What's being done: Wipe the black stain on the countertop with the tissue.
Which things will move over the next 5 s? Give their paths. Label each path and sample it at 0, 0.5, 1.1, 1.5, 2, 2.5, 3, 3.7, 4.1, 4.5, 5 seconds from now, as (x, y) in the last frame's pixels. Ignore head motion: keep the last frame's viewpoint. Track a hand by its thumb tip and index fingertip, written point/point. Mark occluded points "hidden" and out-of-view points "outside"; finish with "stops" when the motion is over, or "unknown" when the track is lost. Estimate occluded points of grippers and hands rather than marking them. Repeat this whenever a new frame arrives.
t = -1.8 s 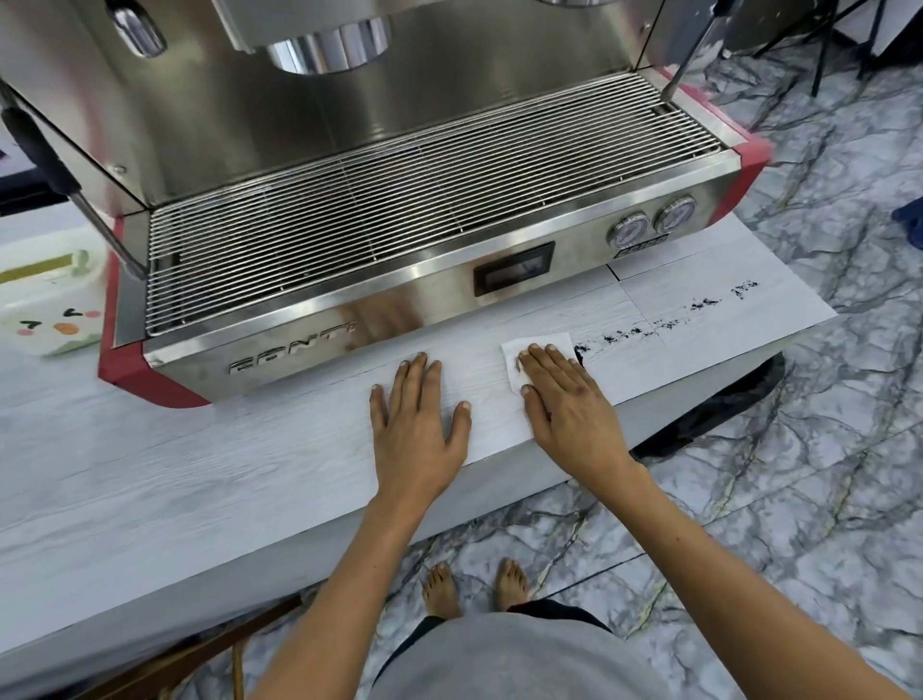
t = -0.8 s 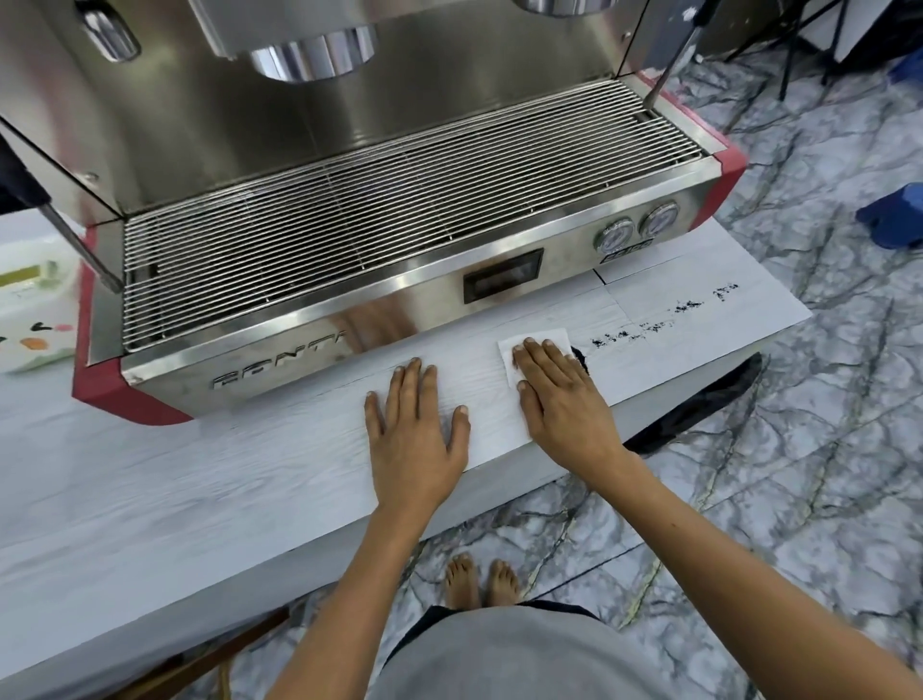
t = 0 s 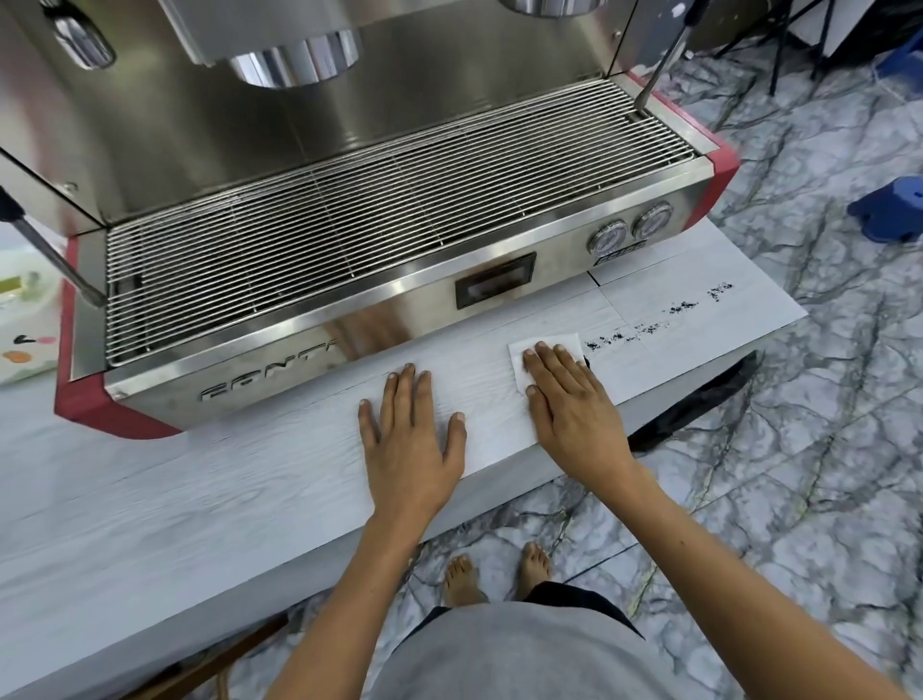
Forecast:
white folded tissue: (545, 358) (568, 346) (588, 337) (563, 342) (576, 346) (590, 335) (578, 331) (565, 323) (586, 338) (567, 349) (545, 364)
left hand: (455, 414)/(422, 374) (465, 410)/(430, 372) (495, 399)/(459, 363) stops
right hand: (536, 388)/(533, 355) (563, 374)/(556, 343) (582, 364)/(577, 334) (560, 373)/(552, 342) (570, 377)/(567, 345) (585, 361)/(580, 334) (593, 350)/(580, 330) (558, 348)/(557, 322) (587, 371)/(581, 342) (587, 370)/(571, 349) (545, 398)/(533, 369)

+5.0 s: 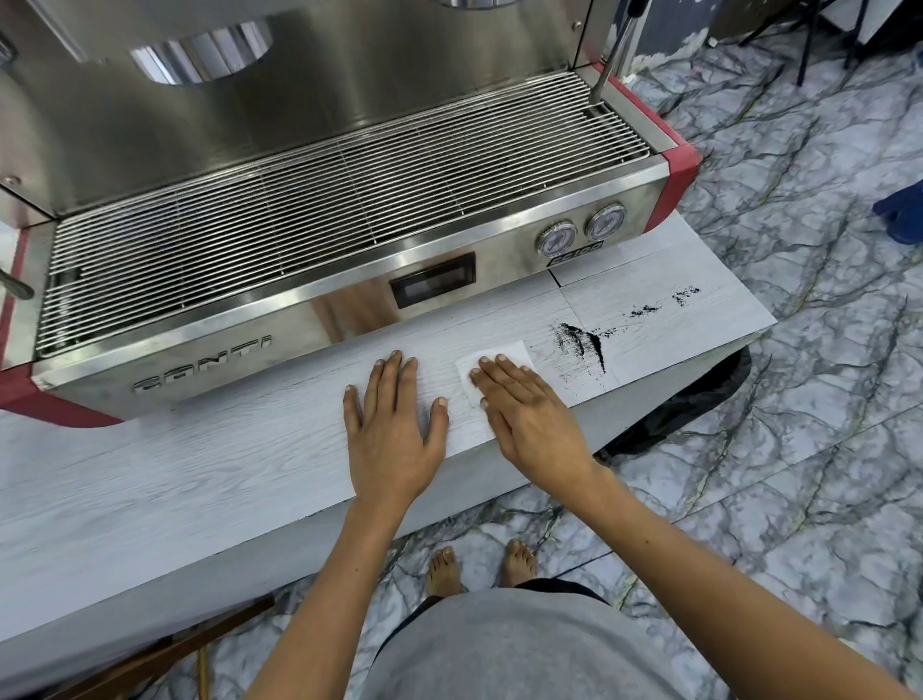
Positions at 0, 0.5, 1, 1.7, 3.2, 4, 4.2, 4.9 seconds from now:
white folded tissue: (492, 367) (539, 347) (537, 343) (543, 333) (581, 320) (571, 328) (572, 328) (560, 346)
left hand: (437, 400)/(407, 361) (436, 401)/(407, 359) (443, 394)/(412, 359) (467, 380)/(439, 347) stops
right hand: (489, 401)/(480, 371) (538, 375)/(527, 349) (533, 374)/(524, 339) (535, 363)/(530, 332) (580, 340)/(570, 318) (571, 348)/(566, 328) (567, 351)/(565, 327) (549, 372)/(554, 340)

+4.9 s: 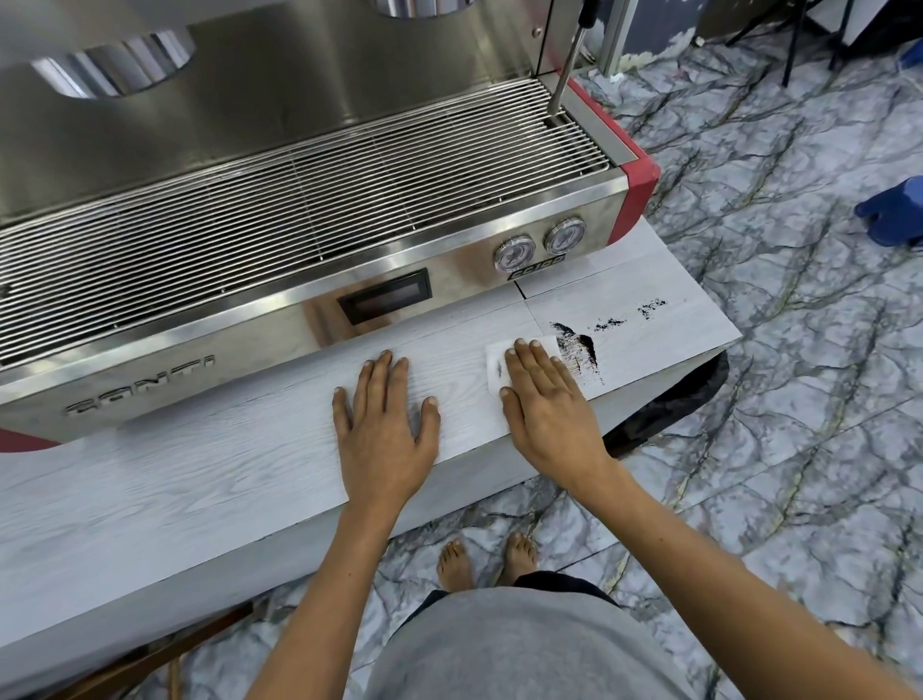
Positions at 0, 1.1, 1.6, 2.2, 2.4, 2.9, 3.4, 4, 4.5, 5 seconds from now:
white folded tissue: (521, 361) (564, 329) (541, 341) (545, 349) (532, 343) (573, 333) (588, 323) (540, 347) (537, 349) (585, 327)
left hand: (427, 399)/(399, 361) (426, 400)/(400, 361) (430, 398)/(402, 361) (484, 380)/(450, 345) stops
right hand: (509, 389)/(516, 355) (566, 351)/(556, 328) (553, 363)/(541, 339) (549, 379)/(544, 349) (536, 373)/(530, 345) (574, 363)/(568, 335) (596, 345)/(585, 324) (542, 379)/(534, 349) (532, 380)/(529, 348) (590, 349)/(578, 328)

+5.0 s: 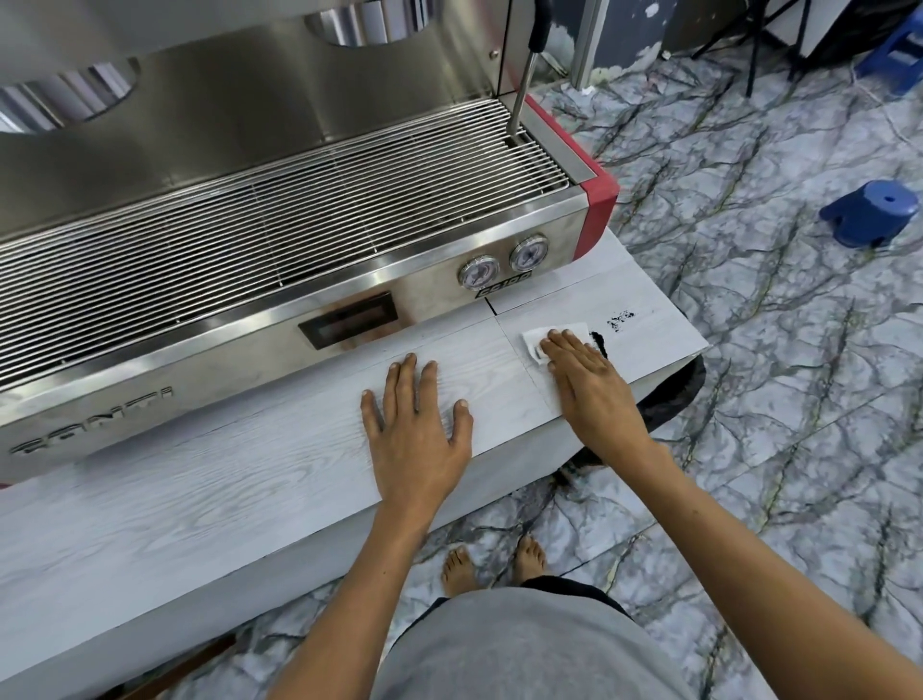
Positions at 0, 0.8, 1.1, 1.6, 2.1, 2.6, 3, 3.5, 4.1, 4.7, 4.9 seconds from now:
white folded tissue: (554, 342) (538, 340) (557, 337) (595, 317) (619, 300) (561, 319) (585, 302) (614, 294) (640, 281) (654, 276) (607, 309)
left hand: (457, 402)/(427, 366) (458, 399)/(429, 366) (470, 390)/(443, 359) (508, 377)/(480, 345) (517, 370)/(488, 343) (515, 370)/(488, 343) (514, 375)/(489, 345) (515, 373)/(489, 345) (539, 369)/(511, 340) (556, 359)/(524, 333) (556, 359)/(524, 333)
right hand: (559, 365)/(548, 343) (536, 368)/(528, 339) (555, 363)/(546, 337) (596, 344)/(583, 319) (627, 322)/(607, 302) (572, 345)/(554, 321) (588, 328)/(577, 302) (613, 317)/(602, 294) (646, 305)/(630, 281) (669, 289)/(652, 266) (622, 332)/(601, 309)

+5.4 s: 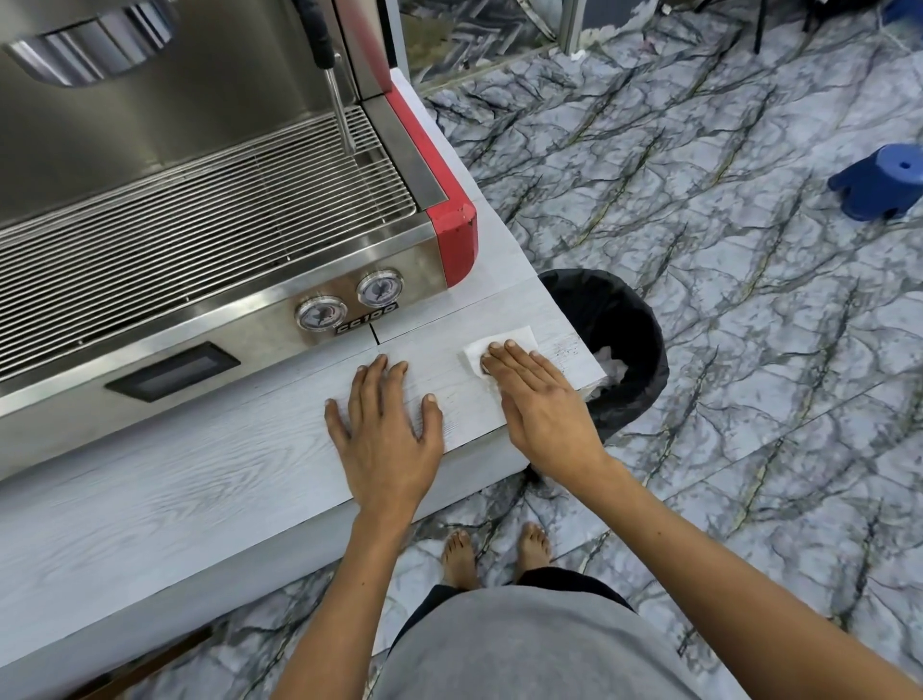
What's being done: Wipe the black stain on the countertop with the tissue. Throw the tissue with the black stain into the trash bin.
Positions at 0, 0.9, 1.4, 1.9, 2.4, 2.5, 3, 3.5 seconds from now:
white folded tissue: (498, 354) (553, 323) (562, 318) (612, 322) (676, 319) (670, 322) (602, 352) (592, 361)
left hand: (426, 399)/(400, 366) (427, 399)/(400, 366) (426, 403)/(400, 367) (510, 394)/(491, 357) (679, 336)/(655, 309) (661, 339)/(637, 317) (596, 366)/(576, 354) (578, 367)/(560, 355)
right hand: (506, 389)/(491, 357) (574, 347)/(558, 322) (582, 340)/(568, 321) (627, 332)/(618, 319) (685, 334)/(681, 320) (678, 335)/(675, 321) (607, 363)/(608, 352) (592, 367)/(596, 351)

